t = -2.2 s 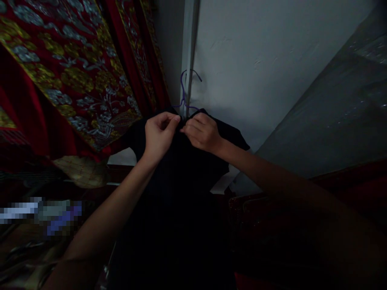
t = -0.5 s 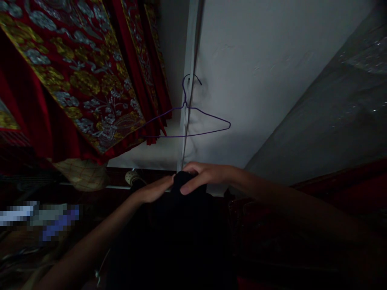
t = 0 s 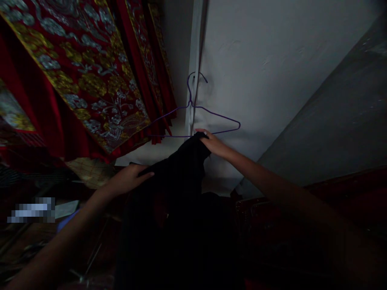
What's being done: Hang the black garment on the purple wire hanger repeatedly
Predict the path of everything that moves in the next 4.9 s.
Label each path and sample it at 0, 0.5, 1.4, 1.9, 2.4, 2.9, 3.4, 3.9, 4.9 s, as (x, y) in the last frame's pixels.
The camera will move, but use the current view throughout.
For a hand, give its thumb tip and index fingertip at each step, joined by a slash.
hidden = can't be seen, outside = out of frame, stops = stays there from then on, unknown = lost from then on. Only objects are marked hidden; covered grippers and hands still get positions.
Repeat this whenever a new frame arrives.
black garment: (178, 189) (194, 192) (184, 190) (182, 209) (181, 205) (183, 198) (175, 208) (181, 194) (190, 178)
purple wire hanger: (192, 118) (201, 123) (197, 121) (196, 122) (198, 122) (197, 122) (196, 123) (194, 122) (190, 115)
left hand: (154, 177)/(151, 179) (143, 153)/(142, 154) (161, 126)/(167, 125) (154, 127)/(161, 126) (156, 130)/(161, 130) (156, 130)/(161, 130) (156, 130)/(161, 131) (153, 128)/(159, 129) (147, 123)/(152, 121)
right hand: (200, 139)/(195, 134) (216, 146)/(220, 152) (230, 160)/(229, 152) (211, 184)/(206, 185) (217, 201)/(221, 202) (221, 172)/(223, 171) (194, 179)/(207, 182) (220, 169)/(220, 167) (242, 130)/(241, 137)

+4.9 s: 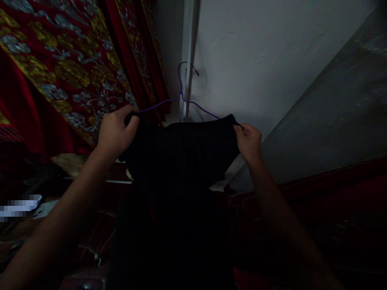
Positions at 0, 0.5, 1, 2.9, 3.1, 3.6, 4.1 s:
black garment: (181, 173) (195, 171) (187, 169) (175, 173) (174, 170) (174, 170) (181, 173)
purple wire hanger: (182, 109) (181, 105) (182, 104) (182, 108) (191, 107) stops
left hand: (136, 117)/(142, 115) (154, 106)/(158, 107) (148, 115)/(146, 117) (156, 169)/(154, 163) (165, 177)/(160, 173) (162, 183)/(156, 179) (180, 197)/(182, 189)

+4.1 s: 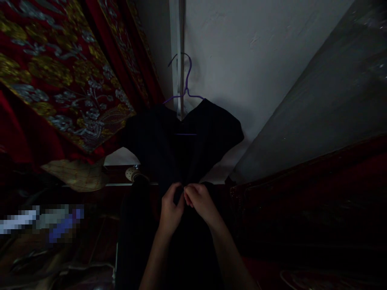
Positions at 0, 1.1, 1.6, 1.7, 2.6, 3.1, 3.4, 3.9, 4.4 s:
black garment: (181, 169) (179, 166) (174, 166) (174, 167) (167, 214) (170, 218) (179, 204) (172, 185) (171, 184)
left hand: (183, 194)/(184, 186) (179, 128)/(177, 109) (148, 93)/(148, 98) (113, 93)/(118, 100) (142, 172)/(147, 176) (166, 178)/(170, 177) (165, 186)/(172, 186) (154, 188)/(154, 181) (145, 188)/(146, 190)
right hand: (185, 187)/(187, 198) (191, 117)/(188, 127) (182, 143)/(181, 150) (182, 153)/(182, 160) (177, 179)/(180, 189) (163, 196)/(163, 179) (180, 183)/(177, 175) (190, 126)/(181, 119) (193, 132)/(196, 137)

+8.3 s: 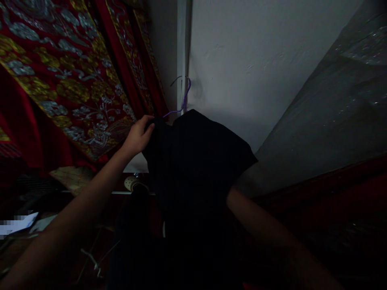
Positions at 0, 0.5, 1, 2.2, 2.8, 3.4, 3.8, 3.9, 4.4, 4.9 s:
black garment: (192, 173) (197, 172) (208, 174) (173, 159) (177, 178) (164, 176) (182, 177) (181, 176) (182, 169) (179, 183)
purple wire hanger: (182, 110) (186, 107) (199, 90) (180, 92) (182, 117) stops
left hand: (155, 124)/(157, 120) (147, 124)/(151, 124) (148, 98)/(166, 107) (130, 149)/(107, 131) (148, 184)/(147, 182) (141, 191)/(131, 186) (180, 202)/(182, 198) (181, 202)/(184, 204) (197, 192)/(199, 191) (182, 125)/(182, 131)

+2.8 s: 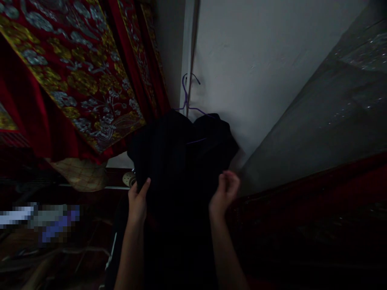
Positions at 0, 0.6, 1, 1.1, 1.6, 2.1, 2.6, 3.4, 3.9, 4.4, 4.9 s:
black garment: (178, 173) (166, 171) (183, 172) (183, 171) (185, 164) (182, 176) (170, 161) (181, 211) (165, 210) (168, 189) (173, 190)
left hand: (151, 178)/(149, 177) (144, 184)/(134, 180) (181, 196)/(183, 193) (182, 196)/(185, 198) (198, 187)/(199, 185) (187, 121)/(187, 127) (113, 155)/(119, 156) (181, 175)/(186, 176) (150, 178)/(147, 181) (142, 184)/(143, 182) (140, 167)/(136, 168)
right hand: (220, 172)/(223, 170) (183, 179)/(180, 190) (183, 193)/(183, 201) (185, 191)/(185, 199) (197, 123)/(194, 130) (186, 132)/(188, 143) (177, 180)/(178, 188) (177, 176)/(179, 182) (181, 181)/(178, 171) (187, 137)/(187, 142) (190, 143)/(187, 138)

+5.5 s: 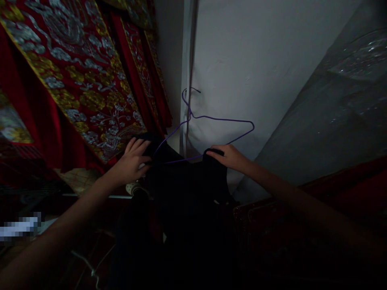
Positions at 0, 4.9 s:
black garment: (184, 197) (176, 183)
right hand: (207, 153)/(207, 157) (228, 159)/(234, 146)

